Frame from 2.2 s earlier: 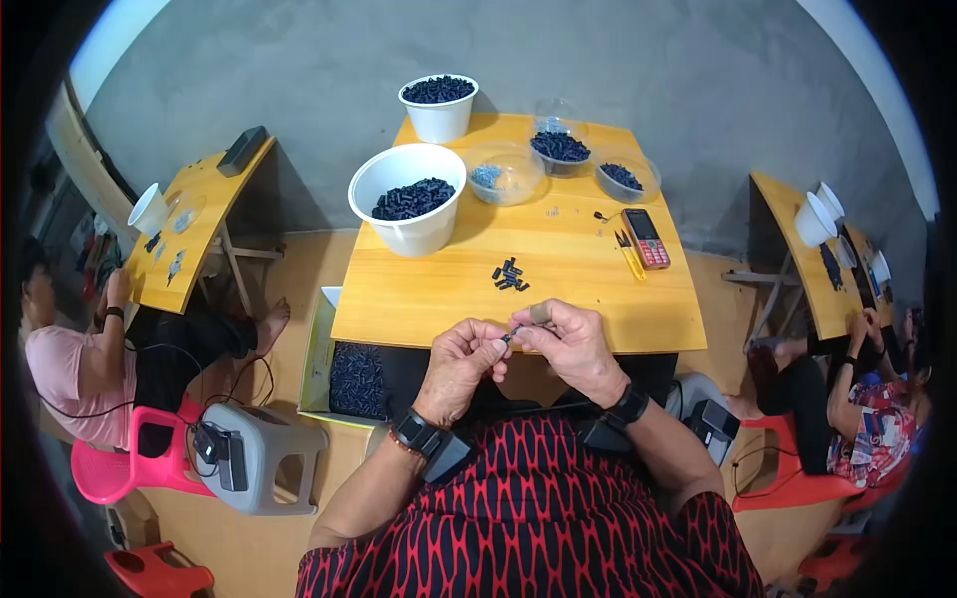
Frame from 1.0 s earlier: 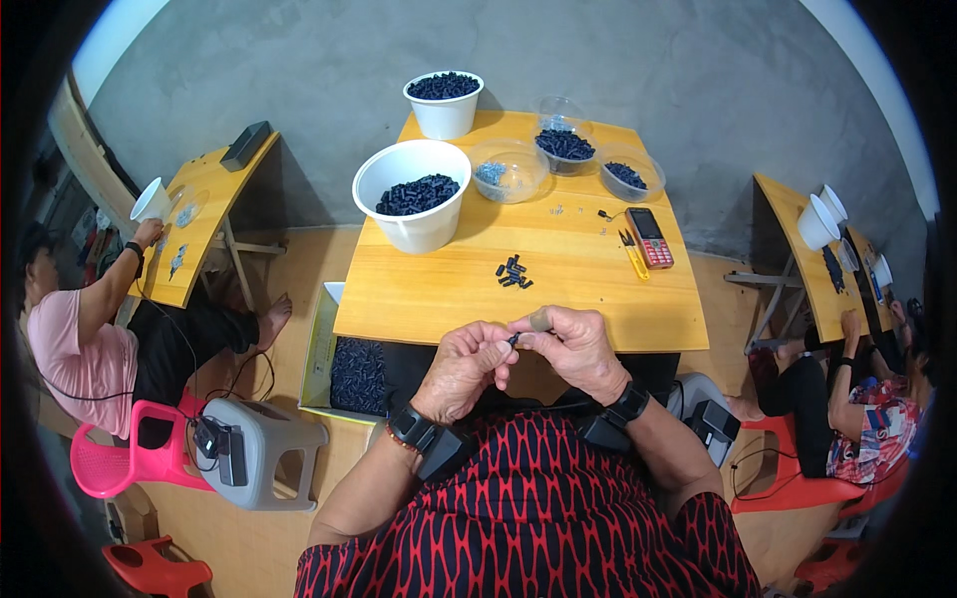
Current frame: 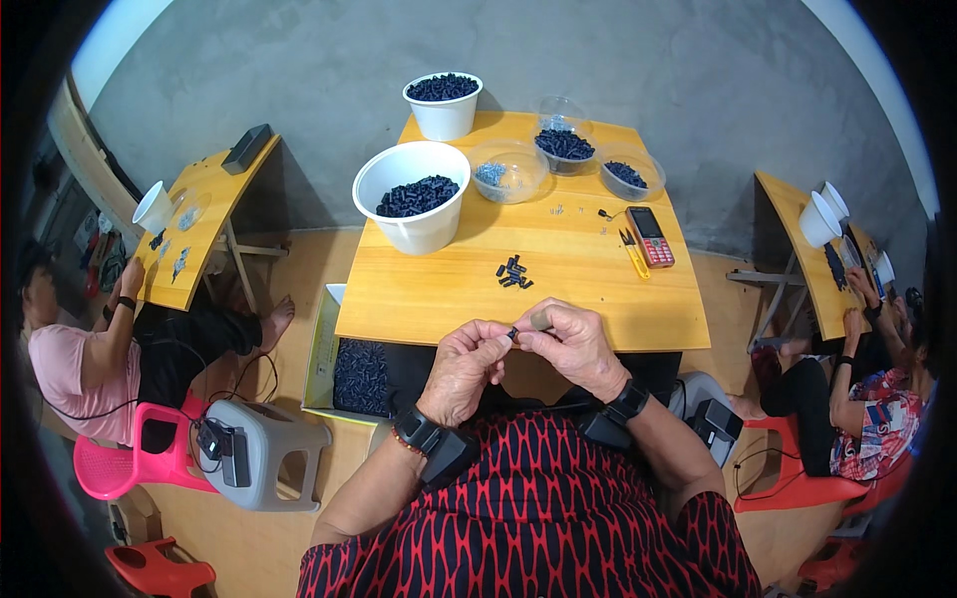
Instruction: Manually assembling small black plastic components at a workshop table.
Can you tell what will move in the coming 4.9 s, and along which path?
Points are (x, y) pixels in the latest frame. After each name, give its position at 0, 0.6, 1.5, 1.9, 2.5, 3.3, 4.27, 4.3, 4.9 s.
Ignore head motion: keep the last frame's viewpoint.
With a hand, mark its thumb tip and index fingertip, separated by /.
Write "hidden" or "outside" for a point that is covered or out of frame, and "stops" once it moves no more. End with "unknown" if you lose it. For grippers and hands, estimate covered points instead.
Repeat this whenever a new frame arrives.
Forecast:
left hand: (502, 336)/(505, 336) (505, 340)/(510, 342) (496, 333)/(499, 340) (317, 294)/(316, 302) (317, 320)/(317, 323) (480, 319)/(477, 320) (472, 316)/(464, 323) stops
right hand: (523, 338)/(529, 334) (524, 342)/(528, 331) (509, 350)/(513, 340) (536, 261)/(538, 258) (542, 269)/(544, 266) (537, 297)/(534, 292) (593, 259)/(585, 254) (593, 259)/(586, 254) (601, 276)/(593, 271)

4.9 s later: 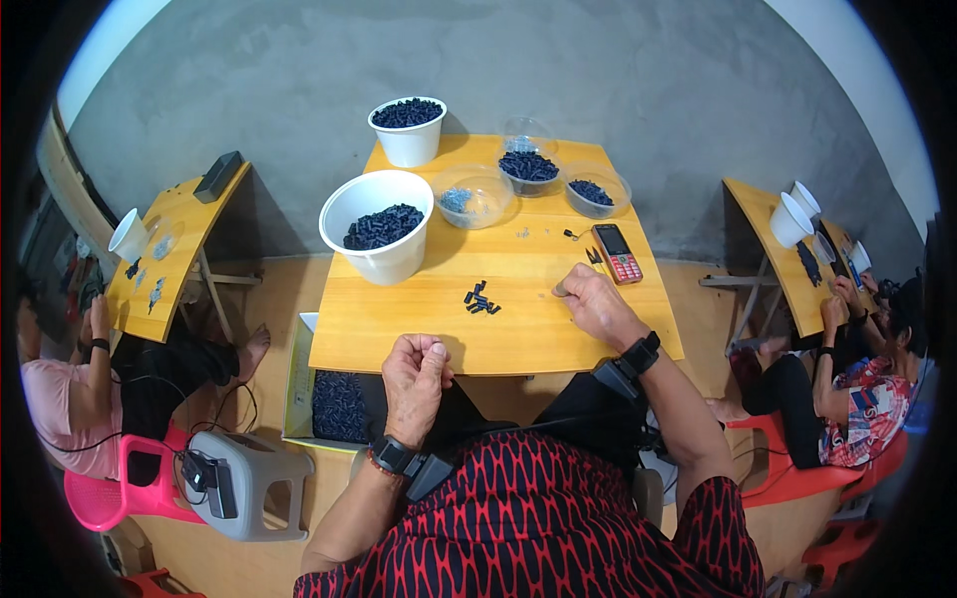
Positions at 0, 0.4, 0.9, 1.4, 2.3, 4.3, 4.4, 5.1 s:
small black plastic tube: hidden (445, 346) (473, 355) (471, 353) (479, 362) (464, 352) stops
left hand: (442, 344)/(438, 347) (444, 351)/(444, 346) (472, 361)/(472, 356) (472, 359)/(469, 356) (480, 367)/(475, 367) (465, 358)/(462, 354) stops
right hand: (569, 296)/(561, 292) (573, 297)/(568, 290) (491, 358)/(491, 350) (487, 352)/(487, 339) (501, 358)/(494, 356) (519, 309)/(515, 303) (517, 309)/(513, 303) (496, 345)/(495, 339)

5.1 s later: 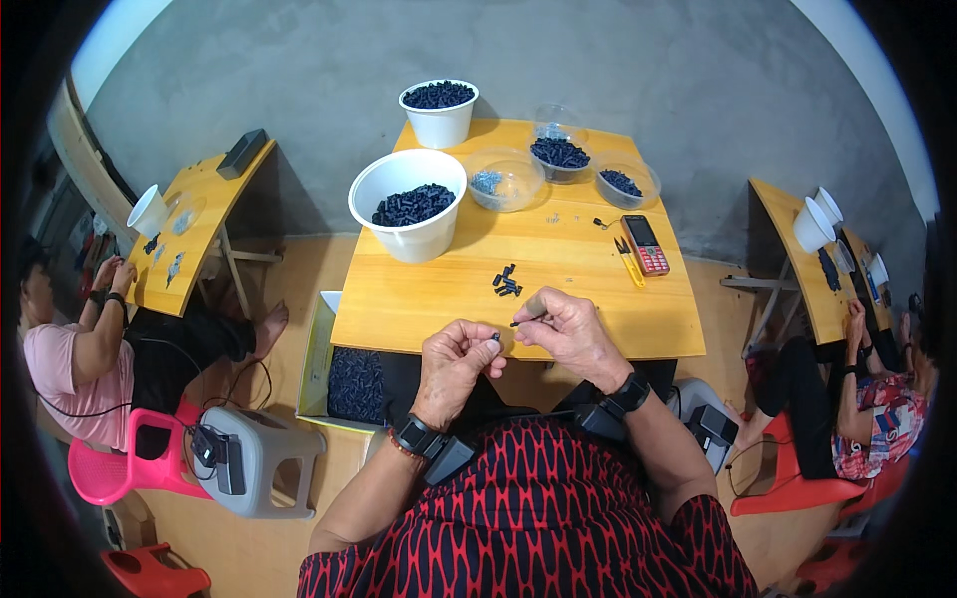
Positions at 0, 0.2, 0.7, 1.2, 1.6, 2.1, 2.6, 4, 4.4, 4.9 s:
left hand: (495, 341)/(494, 335) (500, 343)/(498, 339) (501, 344)/(501, 341) (503, 347)/(501, 346) (501, 349)/(502, 347) (492, 342)/(495, 339) (494, 342)/(502, 346) (297, 309)/(304, 318) (321, 330)/(331, 336) (316, 325)/(319, 323)
right hand: (524, 328)/(523, 322) (519, 332)/(518, 326) (517, 332)/(517, 331) (524, 339)/(523, 340) (514, 346)/(517, 346) (505, 350)/(510, 335) (508, 352)/(519, 341) (581, 277)/(582, 274) (537, 285)/(535, 281) (519, 277)/(519, 274)

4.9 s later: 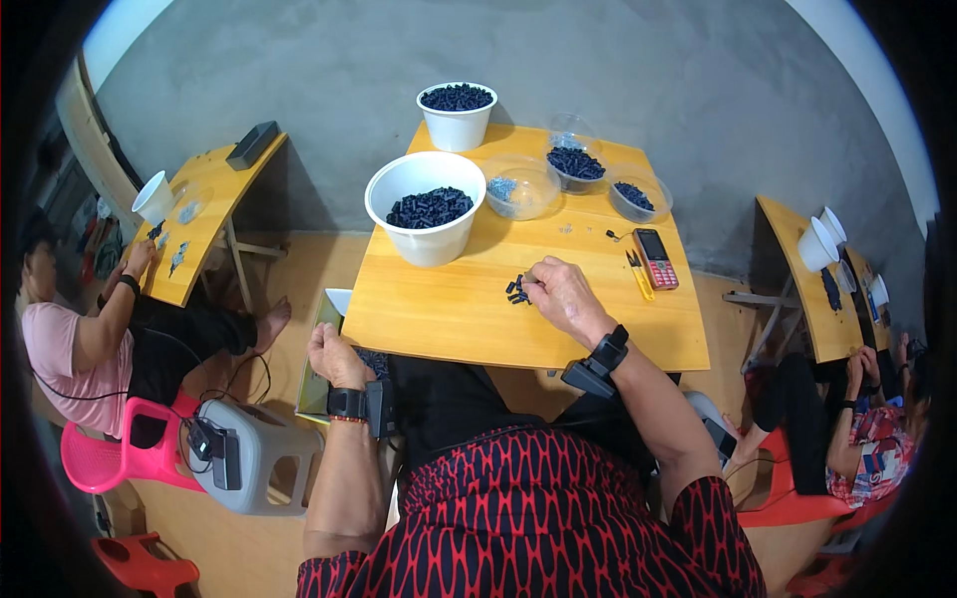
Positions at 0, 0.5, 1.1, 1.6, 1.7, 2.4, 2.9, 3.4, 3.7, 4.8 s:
small black plastic tube: hidden (533, 281) (522, 337) (510, 350) (507, 346) (506, 344) (511, 346) (511, 349) (513, 349) (501, 339)
left hand: (323, 323)/(325, 320) (313, 312)/(301, 309) (513, 347)/(511, 337) (505, 352)/(506, 347) (501, 349)/(504, 344) (503, 349)/(503, 341) (508, 349)/(508, 346) (510, 351)/(509, 349) (511, 351)/(511, 349) (500, 343)/(500, 340)
right hand: (532, 285)/(531, 282) (543, 287)/(543, 284) (533, 338)/(534, 329) (539, 340)/(538, 332) (572, 315)/(569, 308) (569, 303)/(567, 301) (523, 339)/(521, 336) (522, 346)/(520, 345) (524, 349)/(523, 344) (552, 308)/(552, 306)

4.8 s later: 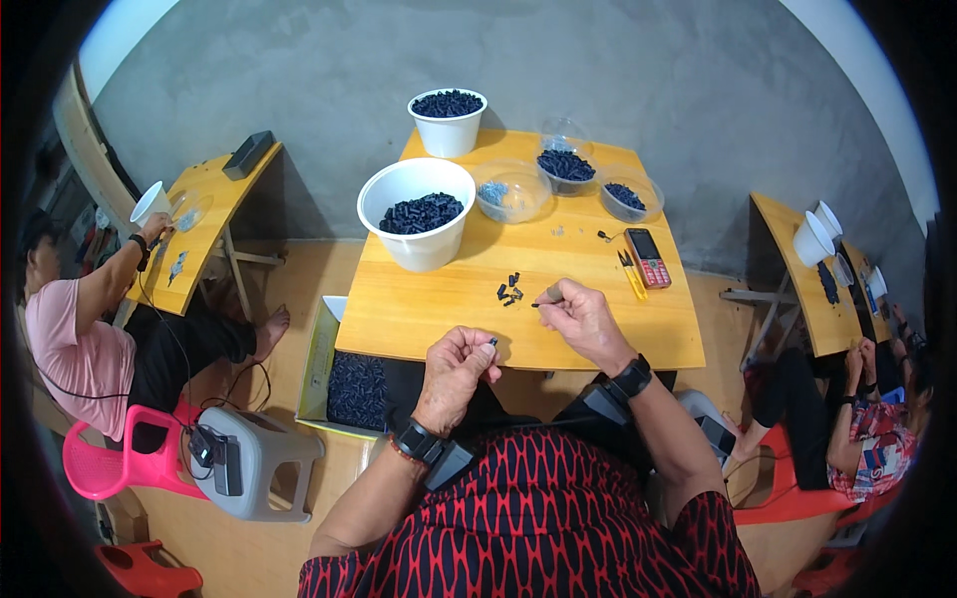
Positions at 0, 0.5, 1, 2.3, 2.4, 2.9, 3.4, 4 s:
small black plastic insert: (535, 305) (521, 336) (510, 341) hidden hidden hidden hidden hidden
right hand: (542, 309)/(542, 308) (527, 336)/(523, 330) (517, 340)/(514, 333) (557, 309)/(553, 300) (564, 299)/(562, 292) (556, 296)/(554, 291) (518, 345)/(518, 344) (516, 357)/(516, 346)

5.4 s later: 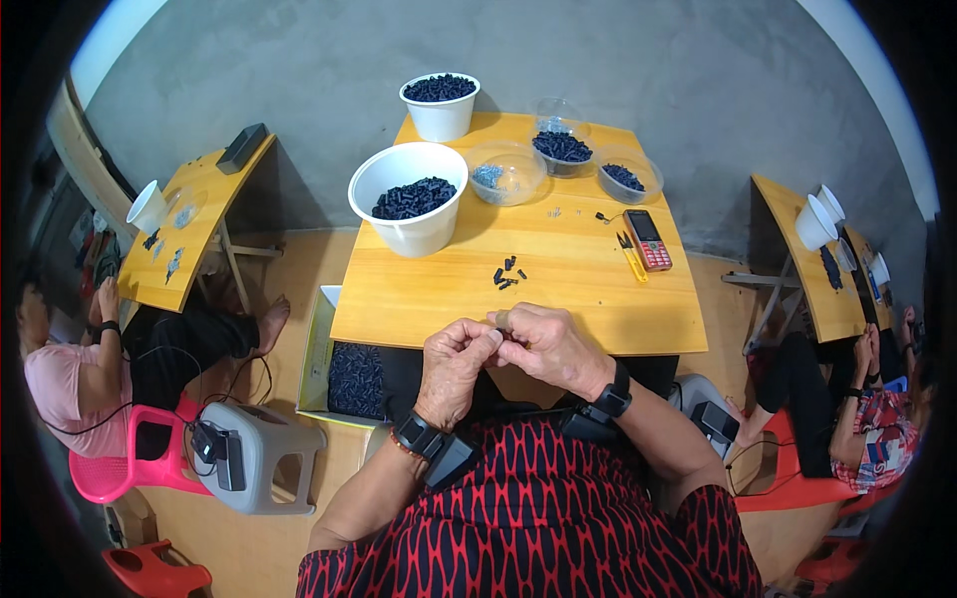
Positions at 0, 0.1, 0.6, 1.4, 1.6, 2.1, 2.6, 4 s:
left hand: (494, 333)/(498, 338) (495, 332)/(498, 337) (489, 330)/(492, 333) (494, 342)/(499, 349) (501, 344)/(506, 353) (315, 286)/(310, 291) (319, 324)/(325, 335) (493, 267)/(485, 268)
right hand: (504, 348)/(499, 328) (501, 344)/(496, 321) (497, 346)/(495, 325) (506, 354)/(524, 346) (513, 360)/(528, 353) (563, 284)/(560, 273) (600, 221)/(596, 211) (566, 294)/(570, 291)

